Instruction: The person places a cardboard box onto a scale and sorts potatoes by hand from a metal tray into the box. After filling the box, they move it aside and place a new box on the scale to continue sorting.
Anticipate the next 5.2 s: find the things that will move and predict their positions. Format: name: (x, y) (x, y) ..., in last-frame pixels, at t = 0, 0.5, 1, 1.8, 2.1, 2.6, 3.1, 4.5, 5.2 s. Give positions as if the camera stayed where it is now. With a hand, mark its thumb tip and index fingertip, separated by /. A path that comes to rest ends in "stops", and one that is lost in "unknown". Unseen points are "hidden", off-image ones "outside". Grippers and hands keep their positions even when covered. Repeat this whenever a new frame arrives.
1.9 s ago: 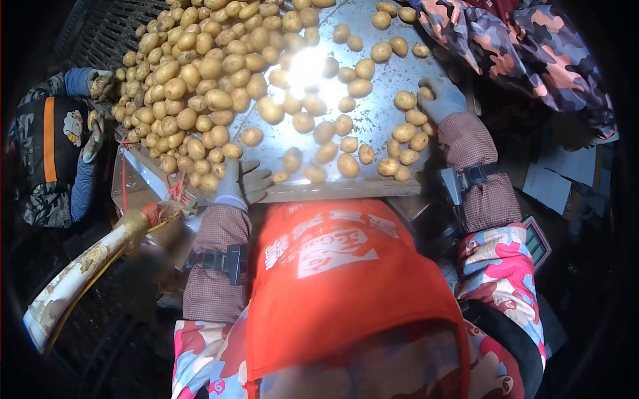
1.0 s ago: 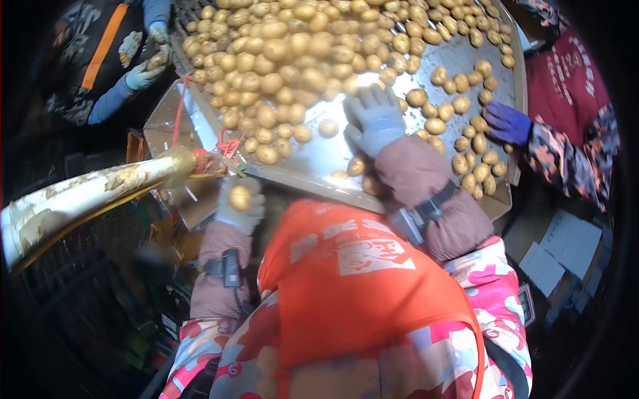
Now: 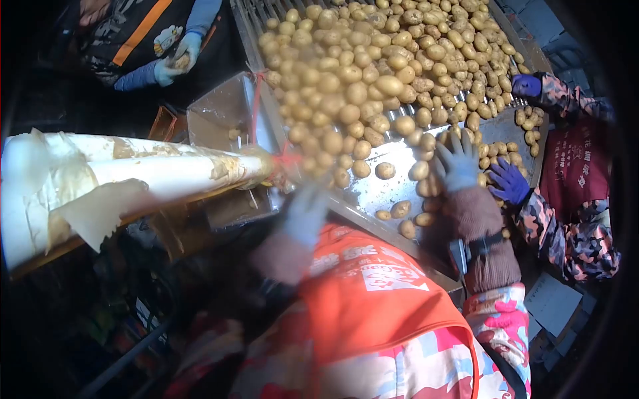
left hand: (326, 192)/(325, 181) (385, 120)/(371, 92) (394, 223)/(403, 200) (402, 215)/(407, 189) (444, 232)/(452, 208) (392, 146)/(390, 135) (318, 210)/(317, 193) (357, 160)/(360, 139) (366, 155)/(367, 145)
right hand: (438, 161)/(439, 138) (438, 234)/(453, 220) (443, 236)/(460, 222) (483, 197)/(493, 177) (446, 243)/(456, 227) (447, 240)/(458, 222) (433, 205)/(435, 185) (441, 218)/(447, 198) (388, 219)/(382, 215)

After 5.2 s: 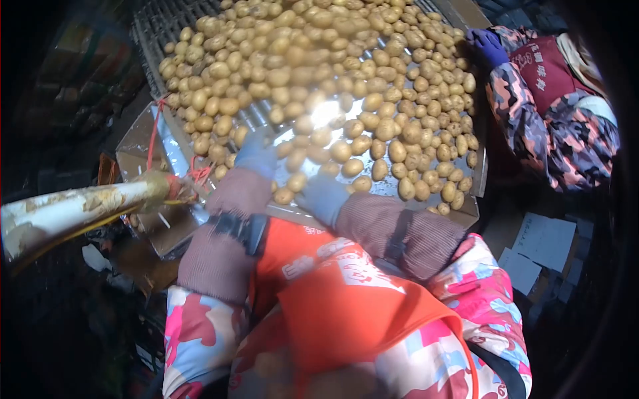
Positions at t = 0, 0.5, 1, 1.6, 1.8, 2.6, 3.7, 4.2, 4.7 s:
handful of small potatoes: hidden (294, 186) (278, 179) (281, 175) (289, 171) (262, 187) (280, 169) (279, 171) (272, 165)
left hand: (272, 145)/(272, 135) (285, 171)/(311, 165) (282, 171)/(296, 160) (279, 158)/(294, 149) (283, 154)/(299, 145) (259, 170)/(274, 160) (273, 147)/(294, 140) (270, 149)/(291, 142) (275, 146)/(292, 144)
right hand: (313, 204)/(307, 202) (333, 154)/(330, 135) (329, 151)/(324, 142) (318, 80)/(315, 73) (323, 74)/(327, 72) (334, 96)/(323, 83) (331, 66)/(324, 53) (322, 114)/(316, 106) (283, 103)/(277, 93)

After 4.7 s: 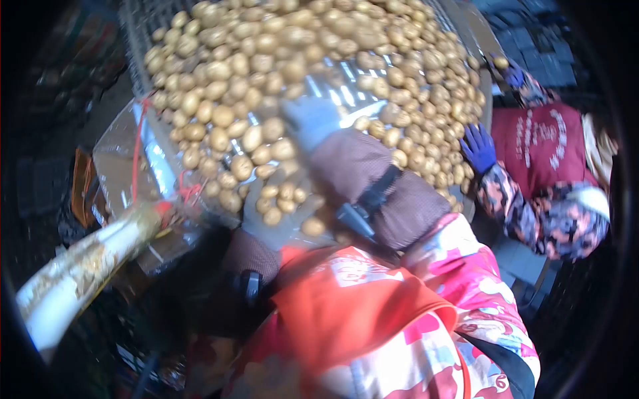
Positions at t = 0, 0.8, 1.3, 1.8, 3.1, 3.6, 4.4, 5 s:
handful of small potatoes: (279, 201) (319, 233) (296, 229) (322, 237) (344, 254) (352, 263) (227, 278) hidden
left hand: (283, 181)/(301, 178) (336, 234)/(338, 228) (318, 233)/(318, 222) (343, 244)/(343, 237) (351, 240)/(359, 243) (365, 264)/(360, 255) (209, 262)/(221, 249) (202, 284)/(214, 268)
right hand: (290, 120)/(284, 107) (359, 177)/(377, 148) (423, 152)/(425, 139) (416, 177)/(418, 168) (339, 263)/(341, 241) (388, 242)/(401, 226) (415, 203)/(412, 185) (295, 266)/(287, 255)

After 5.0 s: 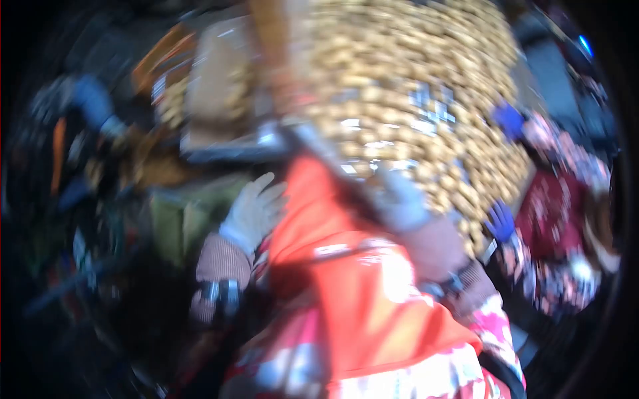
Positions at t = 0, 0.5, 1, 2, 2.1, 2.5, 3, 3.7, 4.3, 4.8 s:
oval yellow potato: hidden hidden hidden hidden hidden (364, 178) (348, 181) (163, 80) (139, 172) hidden
left hand: (243, 182)/(262, 179) (201, 172)/(206, 168) (385, 164)/(378, 168) (383, 158)/(383, 167) (389, 163)/(391, 173) (373, 154)/(385, 169) (366, 173)/(375, 168) (177, 78)/(180, 78) (153, 164)/(147, 166) (327, 164)/(336, 174)
right hand: (373, 193)/(369, 182) (425, 228)/(434, 215) (489, 231)/(494, 226) (452, 228)/(457, 224) (453, 221)/(455, 216) (443, 210)/(445, 204) (418, 174)/(422, 155) (363, 190)/(362, 169) (372, 190)/(373, 167) (421, 208)/(432, 196)

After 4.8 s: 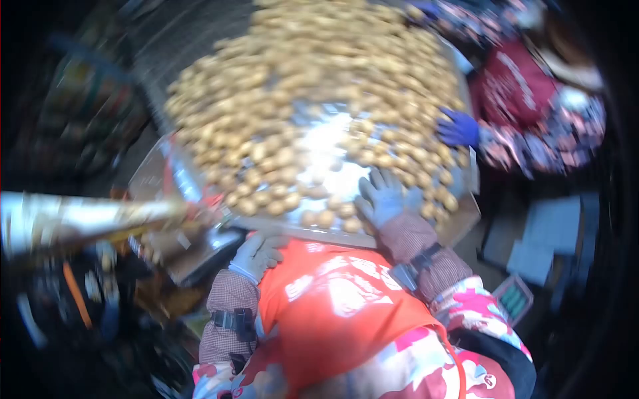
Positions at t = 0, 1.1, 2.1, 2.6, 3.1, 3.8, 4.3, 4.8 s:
handful of large potatoes: hidden hidden (300, 215) (286, 205) (281, 197) (237, 237) hidden hidden
left hand: (258, 233)/(274, 232) (293, 192)/(307, 200) (311, 203)/(318, 191) (287, 194)/(298, 185) (267, 198)/(280, 192) (224, 227)/(237, 221) (253, 221)/(270, 213) (190, 235)/(179, 230)
right hand: (362, 202)/(364, 185) (398, 102)/(404, 84) (377, 125)/(374, 117) (296, 81)/(292, 67) (313, 86)/(303, 75) (380, 147)/(374, 131) (292, 213)/(289, 191) (425, 209)/(427, 197)

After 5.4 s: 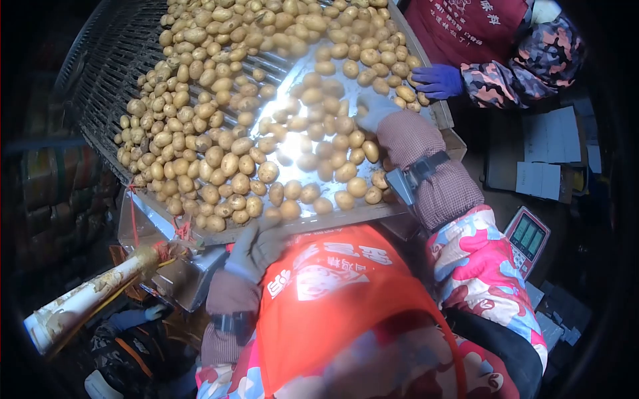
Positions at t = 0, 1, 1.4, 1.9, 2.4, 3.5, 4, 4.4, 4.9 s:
handful of brownish potatoes: hidden hidden hidden hidden (305, 213) (244, 233) (238, 233) (236, 226) (235, 228)
left hand: (249, 224)/(274, 223) (189, 266)/(205, 255) (239, 203)/(261, 198) (237, 202)/(259, 199) (285, 198)/(305, 193) (227, 220)/(242, 209) (216, 214)/(234, 208) (218, 208)/(238, 205) (214, 214)/(235, 210)
right hand: (360, 119)/(359, 105) (353, 163)/(347, 139) (394, 111)/(391, 100) (359, 113)/(364, 95) (327, 185)/(318, 165) (305, 200)/(284, 187) (358, 83)/(364, 58) (394, 162)/(393, 148) (307, 134)/(306, 121)

